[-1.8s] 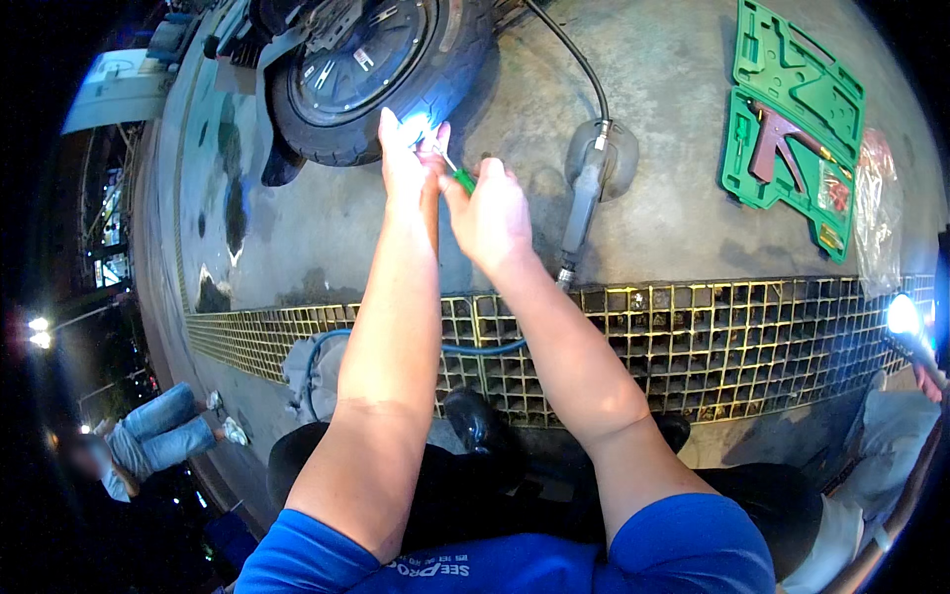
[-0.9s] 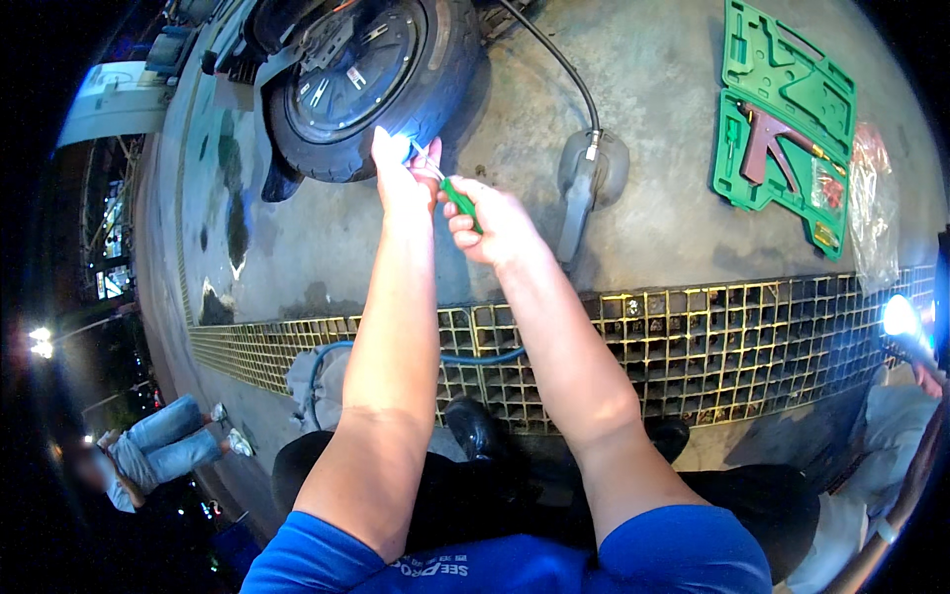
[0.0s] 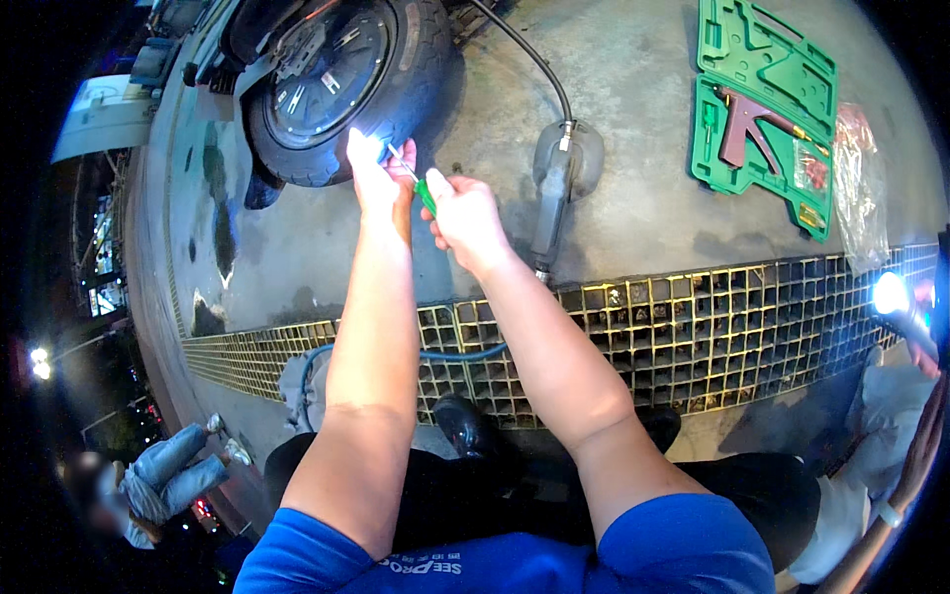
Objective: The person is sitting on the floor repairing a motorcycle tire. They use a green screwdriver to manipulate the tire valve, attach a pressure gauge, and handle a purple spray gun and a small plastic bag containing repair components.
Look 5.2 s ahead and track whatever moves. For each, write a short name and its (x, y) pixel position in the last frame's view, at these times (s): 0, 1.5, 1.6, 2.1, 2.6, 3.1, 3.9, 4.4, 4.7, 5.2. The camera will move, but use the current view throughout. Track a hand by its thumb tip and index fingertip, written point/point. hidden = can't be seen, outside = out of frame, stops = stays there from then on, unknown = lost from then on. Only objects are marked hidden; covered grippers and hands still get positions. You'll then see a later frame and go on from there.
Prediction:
green-handled screwdriver tool: (423, 192) (433, 184) (427, 182) (426, 188) (431, 179) (438, 176) (431, 188) (429, 175) (431, 173) (431, 187)
left hand: (348, 130)/(375, 127) (355, 127)/(381, 123) (353, 125)/(384, 119) (349, 127)/(386, 123) (360, 126)/(404, 128) (356, 121)/(393, 116) (353, 131)/(385, 131) (347, 130)/(380, 119) stops
right hand: (427, 174)/(430, 185) (430, 194)/(451, 176) (423, 204)/(441, 187) (434, 181)/(439, 182) (429, 166)/(419, 173) (450, 195)/(456, 176) (433, 174)/(423, 190) (433, 197)/(444, 175) (417, 175)/(428, 176) (427, 184)/(435, 182)

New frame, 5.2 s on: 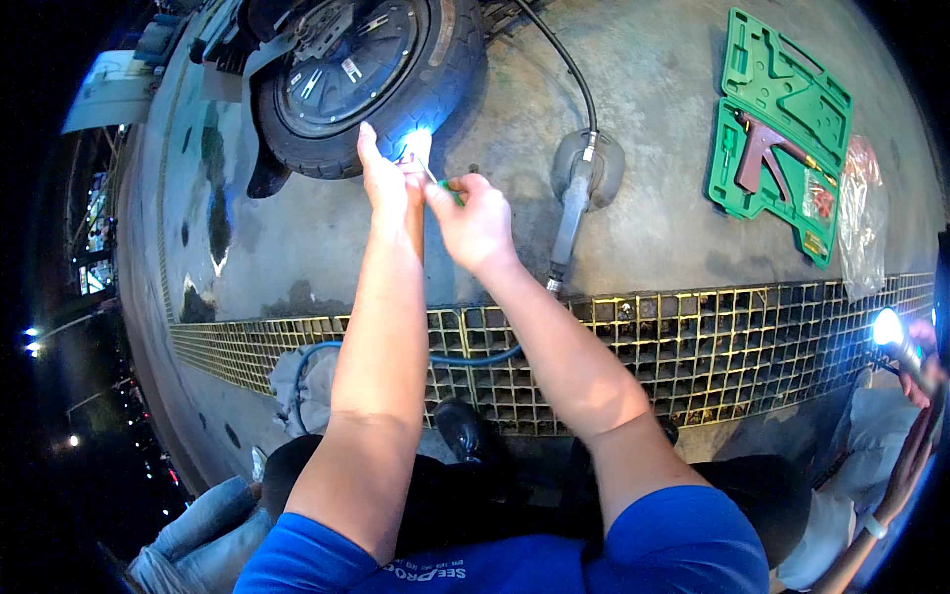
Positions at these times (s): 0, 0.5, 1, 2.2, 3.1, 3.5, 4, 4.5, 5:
green-handled screwdriver tool: (448, 190) (442, 191) (445, 184) (444, 177) (429, 174) (431, 170) (431, 183) (444, 183) (440, 169)
right hand: (445, 187)/(452, 185) (442, 170)/(426, 186) (443, 173)/(441, 176) (450, 161)/(437, 169) (428, 189)/(436, 180) (437, 177)/(435, 168) (429, 198)/(437, 176) (448, 173)/(439, 181) (441, 155)/(428, 168)

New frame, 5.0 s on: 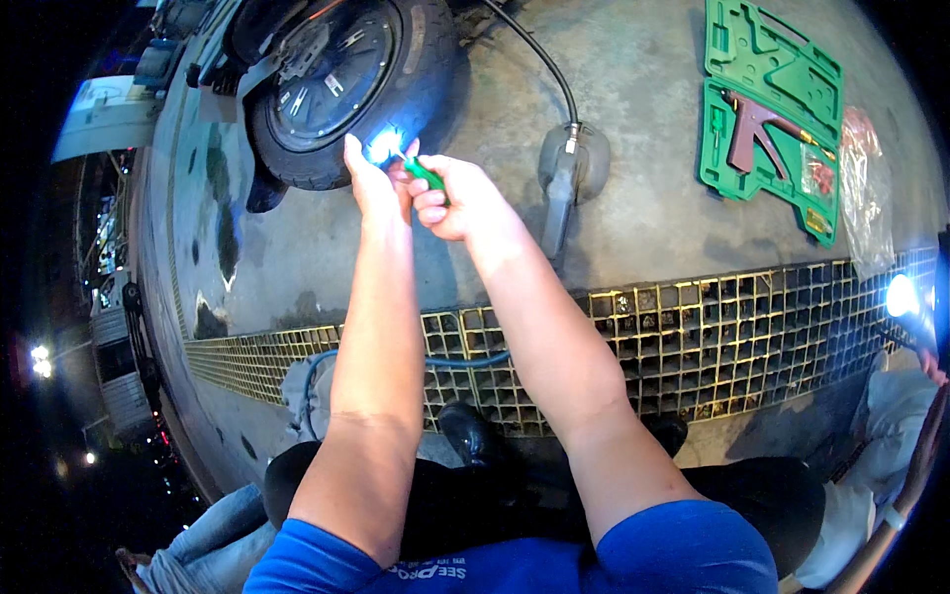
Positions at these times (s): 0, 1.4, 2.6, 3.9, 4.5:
green-handled screwdriver tool: (422, 174) (408, 192) (405, 167) (403, 187) (403, 184)
right hand: (422, 160)/(410, 174) (403, 199)/(406, 183) (399, 169)/(402, 157) (397, 194)/(401, 181) (398, 190)/(403, 178)

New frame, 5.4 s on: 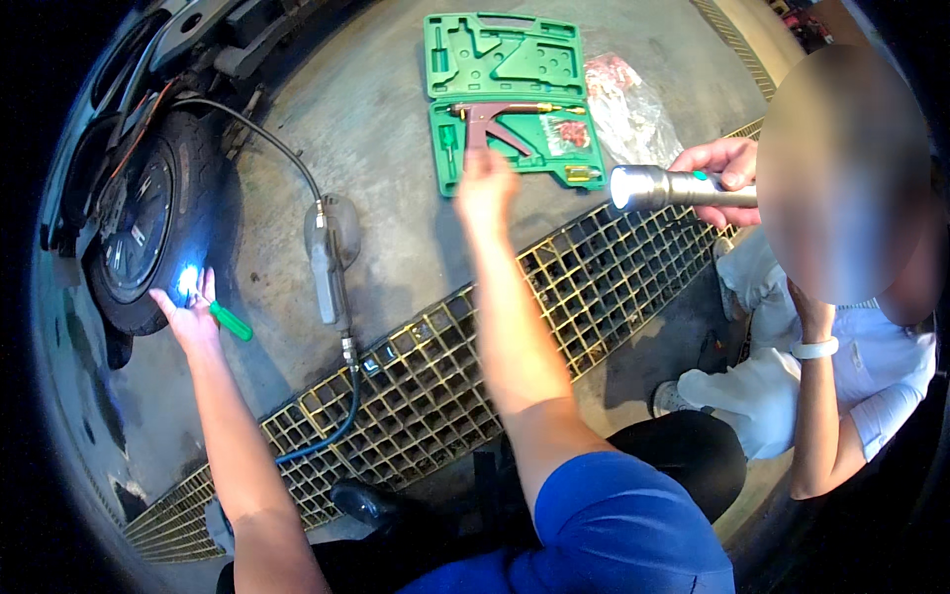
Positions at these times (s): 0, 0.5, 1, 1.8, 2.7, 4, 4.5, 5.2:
small bottle of yellow liquid: (580, 175) (570, 173) (487, 198) (270, 295) (267, 319) (300, 309) stops
small clear bottle cap: hidden hidden hidden (259, 286) (259, 321) (297, 306) (305, 308) (310, 306)
left hand: (153, 286)/(177, 271) (180, 314)/(205, 313) (172, 319)/(192, 325) (289, 296)/(279, 269) (293, 319)/(283, 289) (323, 313)/(303, 286) (337, 318)/(321, 293) (335, 322)/(319, 289)
right hand: (469, 158)/(472, 161) (570, 164)/(594, 177) (571, 163)/(589, 166) (289, 300)/(278, 262) (283, 317)/(274, 299) (310, 303)/(309, 283) (317, 305)/(320, 292) (319, 309)/(310, 291)

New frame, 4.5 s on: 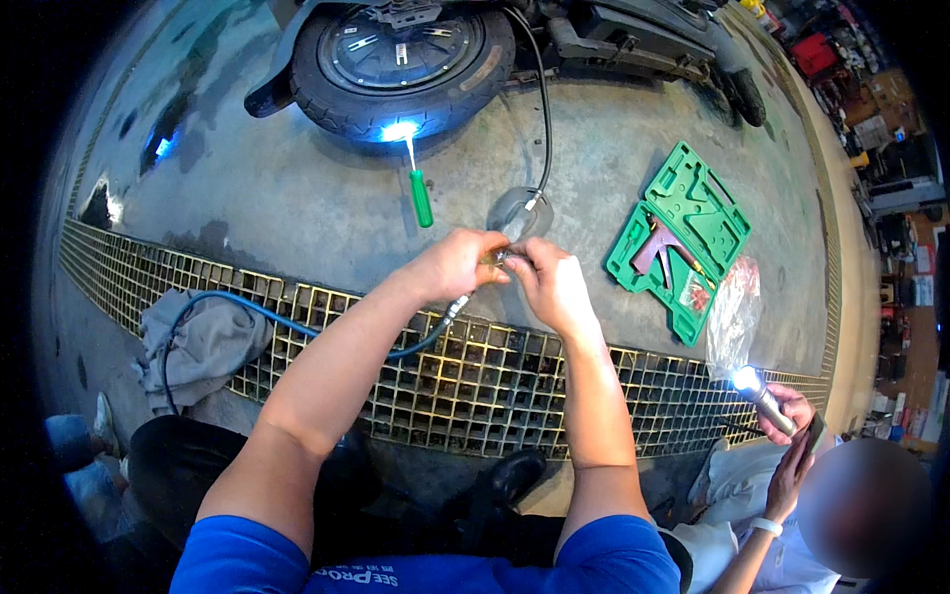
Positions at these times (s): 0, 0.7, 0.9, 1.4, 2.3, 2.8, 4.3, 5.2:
small bottle of yellow liquid: (494, 257) (495, 255) (491, 256) (491, 255) (483, 239) (495, 218) (435, 128) (434, 131)
small clear bottle cap: (512, 255) (519, 258) (516, 259) (519, 258) (575, 264) (571, 266) hidden hidden
left hand: (508, 281)/(507, 254) (504, 282)/(506, 249) (500, 283)/(501, 251) (499, 282)/(500, 250) (496, 263)/(504, 234) (503, 219)/(505, 195) (420, 164)/(416, 144) (423, 170)/(433, 170)
right hand: (512, 260)/(520, 255) (513, 265)/(518, 247) (513, 267)/(517, 251) (521, 268)/(520, 248) (567, 270)/(578, 259) (500, 222)/(495, 204) (437, 126)/(447, 108) (439, 131)/(450, 114)

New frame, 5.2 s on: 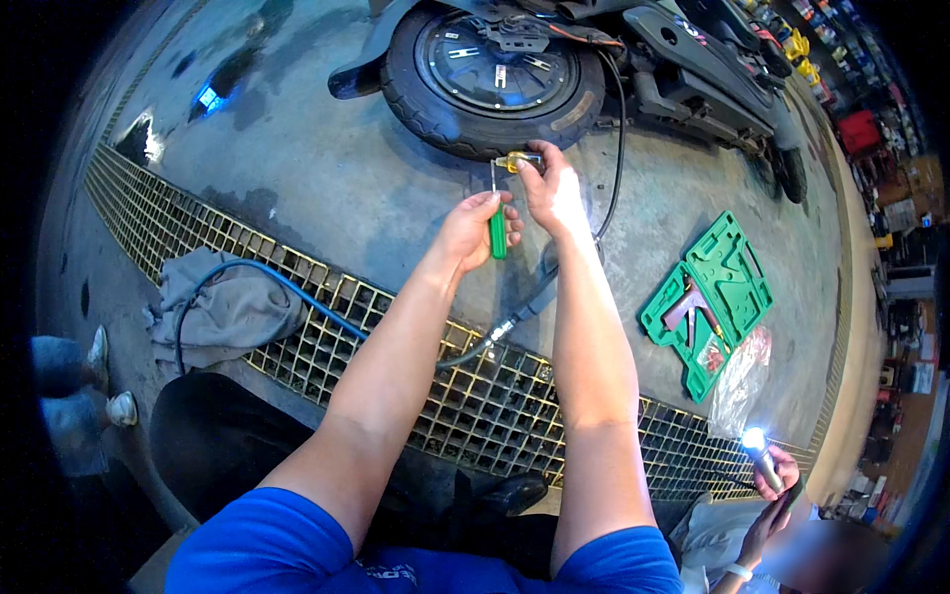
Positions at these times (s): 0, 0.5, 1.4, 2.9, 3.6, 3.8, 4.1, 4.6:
green-handled screwdriver tool: (497, 223) (485, 204) (489, 203) (488, 204) (479, 215) (486, 217) (485, 216) (512, 193)
small bottle of yellow liquid: (518, 160) (514, 158) (518, 160) (516, 160) (515, 165) (520, 163) (519, 165) (545, 244)
left hand: (500, 196)/(509, 197) (501, 200)/(494, 201) (507, 200)/(487, 204) (505, 200)/(490, 203) (472, 186)/(496, 193) (476, 187)/(497, 198) (479, 186)/(495, 197) (542, 241)/(538, 210)
right hand: (524, 163)/(536, 147) (521, 159)/(533, 142) (524, 163)/(536, 148) (522, 164)/(535, 149) (522, 163)/(535, 148) (523, 162)/(536, 148) (524, 165)/(536, 152) (565, 242)/(546, 228)

